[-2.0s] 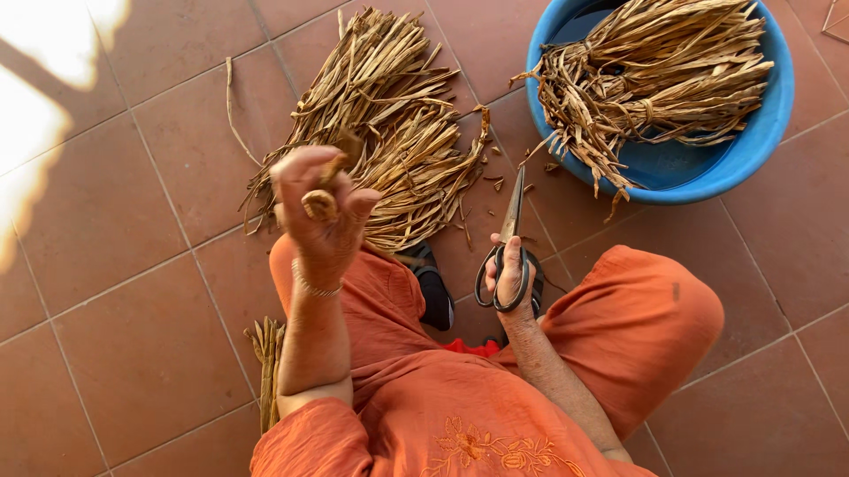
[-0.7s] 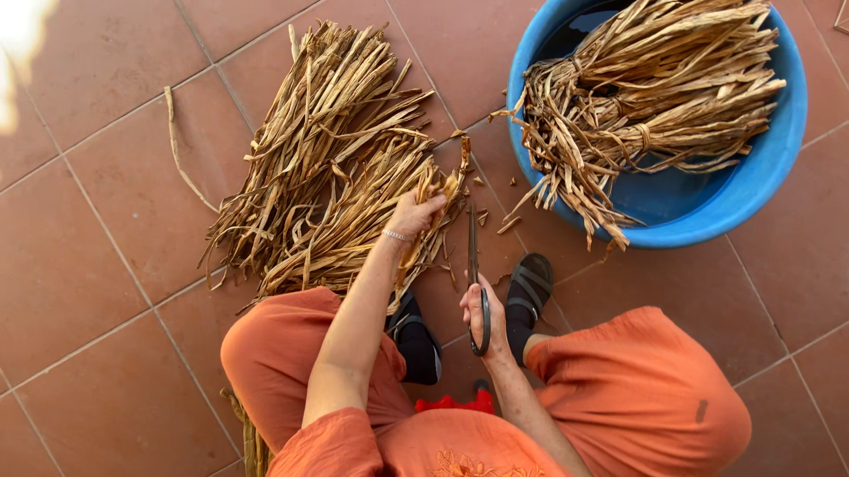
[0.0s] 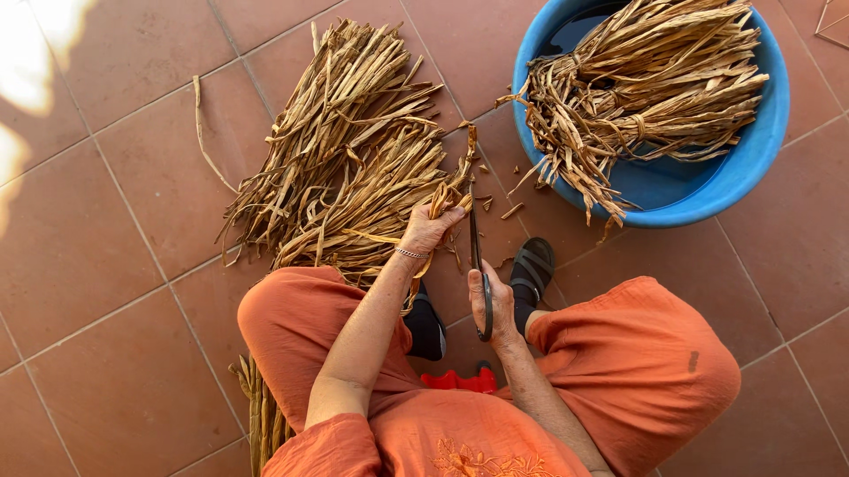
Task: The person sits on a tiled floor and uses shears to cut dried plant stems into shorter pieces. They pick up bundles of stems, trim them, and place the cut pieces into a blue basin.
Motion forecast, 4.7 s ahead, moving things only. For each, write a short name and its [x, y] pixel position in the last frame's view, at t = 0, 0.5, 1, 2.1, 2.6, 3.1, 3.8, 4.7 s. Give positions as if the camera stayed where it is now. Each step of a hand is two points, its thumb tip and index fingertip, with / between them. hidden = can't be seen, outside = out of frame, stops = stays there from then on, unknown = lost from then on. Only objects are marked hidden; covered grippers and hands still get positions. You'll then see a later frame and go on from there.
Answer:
black-handled metal shears: [479, 265] [493, 271] [493, 282] [478, 272] [491, 279] [496, 267] [485, 256] [471, 274]
bunch of dried plant stems: [435, 205] [404, 188] [446, 202] [434, 213] [441, 214] [447, 219] [437, 237] [434, 238]
left hand: [461, 210]/[461, 213] [423, 182]/[416, 184] [447, 206]/[447, 194] [457, 213]/[456, 214] [443, 220]/[439, 213] [459, 229]/[455, 223] [442, 212]/[446, 210] [446, 218]/[447, 219]
right hand: [473, 272]/[473, 264] [496, 271]/[479, 273] [494, 281]/[479, 283] [476, 273]/[469, 279] [495, 277]/[477, 280] [476, 271]/[485, 263] [458, 284]/[466, 254] [465, 285]/[469, 264]

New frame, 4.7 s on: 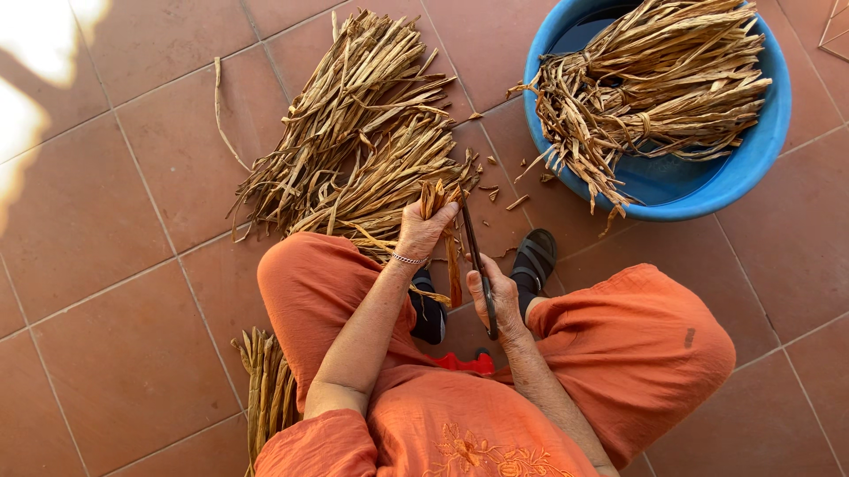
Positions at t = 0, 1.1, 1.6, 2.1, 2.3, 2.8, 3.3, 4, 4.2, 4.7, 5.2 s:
black-handled metal shears: [476, 261] [469, 265] [503, 266] [492, 276] [491, 279] [484, 262] [478, 263] [500, 257] [504, 261] [492, 276] [494, 280]
bunch of dried plant stems: [442, 225] [429, 247] [380, 226] [417, 229] [429, 230] [426, 223] [425, 232] [423, 238] [400, 230] [433, 240] [444, 233]
left hand: [454, 206]/[455, 207] [450, 216]/[451, 222] [400, 182]/[392, 177] [426, 194]/[430, 182] [430, 183]/[431, 174] [450, 183]/[449, 183] [443, 200]/[443, 203] [442, 208]/[442, 213] [414, 190]/[412, 181] [449, 194]/[444, 186] [456, 185]/[453, 176]
right hand: [470, 271]/[474, 252] [469, 268]/[462, 270] [513, 260]/[482, 265] [504, 270]/[475, 278] [503, 273]/[475, 281] [489, 261]/[470, 265] [476, 268]/[472, 253] [502, 261]/[483, 260] [508, 263]/[486, 262] [500, 275]/[476, 277] [502, 276]/[478, 280]

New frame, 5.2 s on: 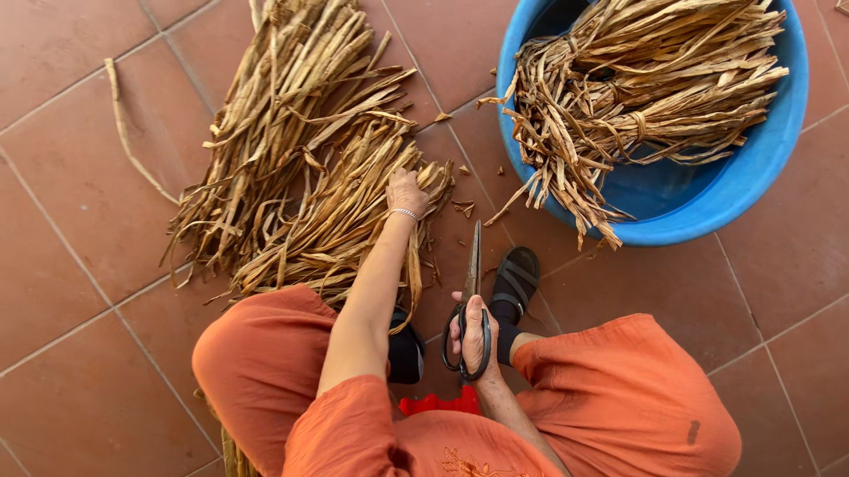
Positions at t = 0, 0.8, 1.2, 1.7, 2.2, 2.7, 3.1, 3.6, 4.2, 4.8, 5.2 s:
black-handled metal shears: [472, 298] [455, 283] [453, 294] [471, 295] [462, 291] [448, 287] [451, 286] [469, 289] [472, 300] [490, 276] [498, 273]
bunch of dried plant stems: [415, 238] [408, 255] [407, 254] [404, 267] [407, 252] [401, 261] [402, 261] [384, 253] [420, 257] [400, 297] [402, 289]
left hand: [426, 184]/[421, 173] [431, 222]/[427, 215] [423, 216]/[421, 214] [417, 224]/[411, 212] [424, 213]/[420, 206] [423, 223]/[423, 219] [425, 226]/[426, 222] [398, 203]/[391, 198] [420, 205]/[417, 196] [422, 281]/[425, 270] [432, 280]/[433, 270]
right hand: [480, 298]/[455, 296] [450, 287]/[449, 276] [459, 289]/[445, 289] [482, 291]/[455, 293] [467, 290]/[449, 290] [443, 291]/[444, 277] [445, 291]/[447, 282] [475, 285]/[451, 288] [481, 296]/[455, 299] [458, 282]/[474, 258] [459, 279]/[478, 253]

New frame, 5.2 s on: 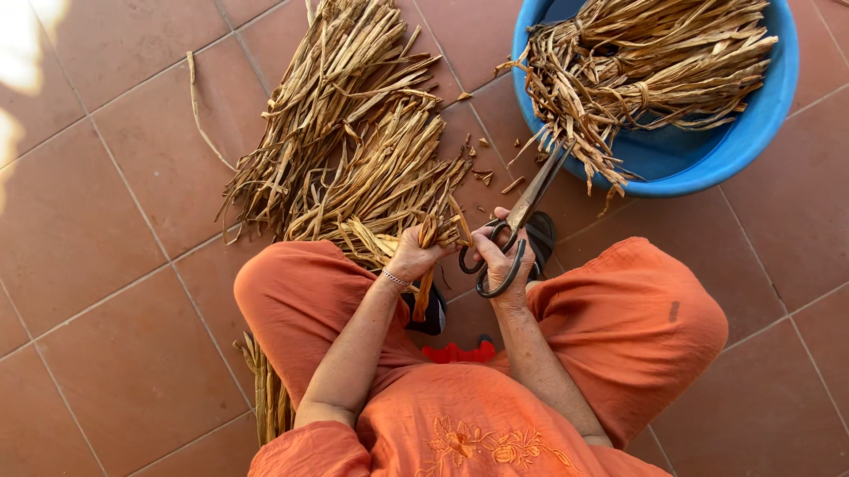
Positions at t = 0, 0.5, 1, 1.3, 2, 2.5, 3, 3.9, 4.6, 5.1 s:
black-handled metal shears: [515, 221] [514, 220] [505, 215] [478, 219] [431, 212] [430, 222] stops
bunch of dried plant stems: [427, 249] [423, 242] [391, 225] [236, 215] [154, 166] [244, 143] [317, 124] [337, 272] [325, 263] [325, 258]
left hand: [454, 246]/[455, 236] [443, 223]/[444, 209] [417, 205]/[418, 191] [256, 177]/[243, 162] [26, 137]/outside unknown
right hand: [480, 234]/[497, 211] [476, 232]/[497, 207] [469, 232]/[486, 212] [458, 232]/[475, 218] [437, 228]/[435, 198] [409, 167]/[425, 141] [336, 183]/[338, 159] [371, 226]/[376, 228] [469, 199]/[477, 179] [439, 244]/[445, 222]

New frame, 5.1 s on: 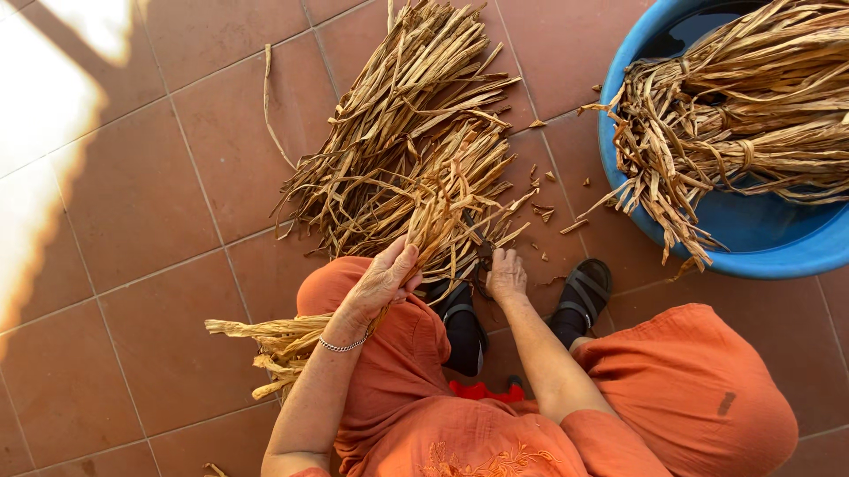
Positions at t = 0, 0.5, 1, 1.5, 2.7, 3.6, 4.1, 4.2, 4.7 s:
black-handled metal shears: [483, 252] [487, 242] [544, 303] [573, 351] [593, 393] [588, 386] [593, 397] [587, 384] [586, 402]
bunch of dried plant stems: [371, 285] [363, 280] [384, 268] [415, 275] [430, 291] [426, 284] [424, 294] [425, 297] [422, 289]
left hand: [412, 247]/[428, 240] [405, 234]/[413, 242] [433, 228]/[444, 228] [478, 255]/[482, 257] [508, 290]/[510, 263] [501, 287]/[506, 260] [506, 303]/[511, 273] [508, 307]/[514, 278] [495, 288]/[503, 266]
right hand: [485, 271]/[495, 249] [492, 267]/[505, 246] [544, 282]/[525, 282] [559, 337]/[546, 299] [559, 367]/[572, 338] [574, 369]/[561, 342] [559, 371]/[581, 327] [553, 363]/[575, 324] [577, 379]/[552, 343]

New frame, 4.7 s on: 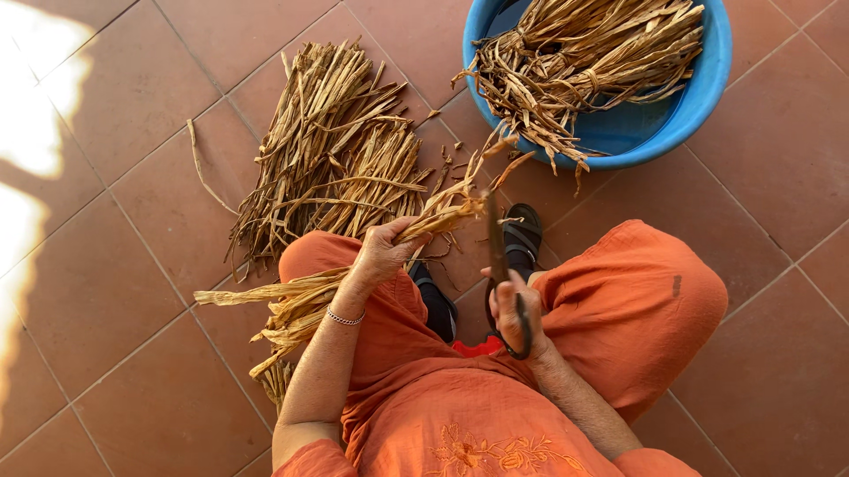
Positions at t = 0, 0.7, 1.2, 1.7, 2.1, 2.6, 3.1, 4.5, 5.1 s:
black-handled metal shears: [500, 273] [510, 261] [524, 254] [506, 250] [550, 253] [485, 274] [487, 281] [489, 217] [481, 200]
bunch of dried plant stems: [365, 260] [361, 257] [356, 256] [353, 265] [337, 241] [335, 237] [334, 231] [149, 306] [294, 461]
left hand: [426, 238]/[427, 219] [409, 248]/[413, 232] [396, 252]/[400, 236] [378, 269]/[382, 254] [353, 235]/[358, 224] [342, 227]/[350, 222] [350, 221]/[355, 214] [137, 273]/[153, 273] outside
right hand: [509, 280]/[489, 269] [521, 257]/[494, 255] [535, 253]/[503, 260] [516, 248]/[502, 271] [565, 258]/[526, 252] [499, 277]/[468, 271] [489, 295]/[469, 279] [501, 194]/[472, 215] [481, 160]/[459, 190]

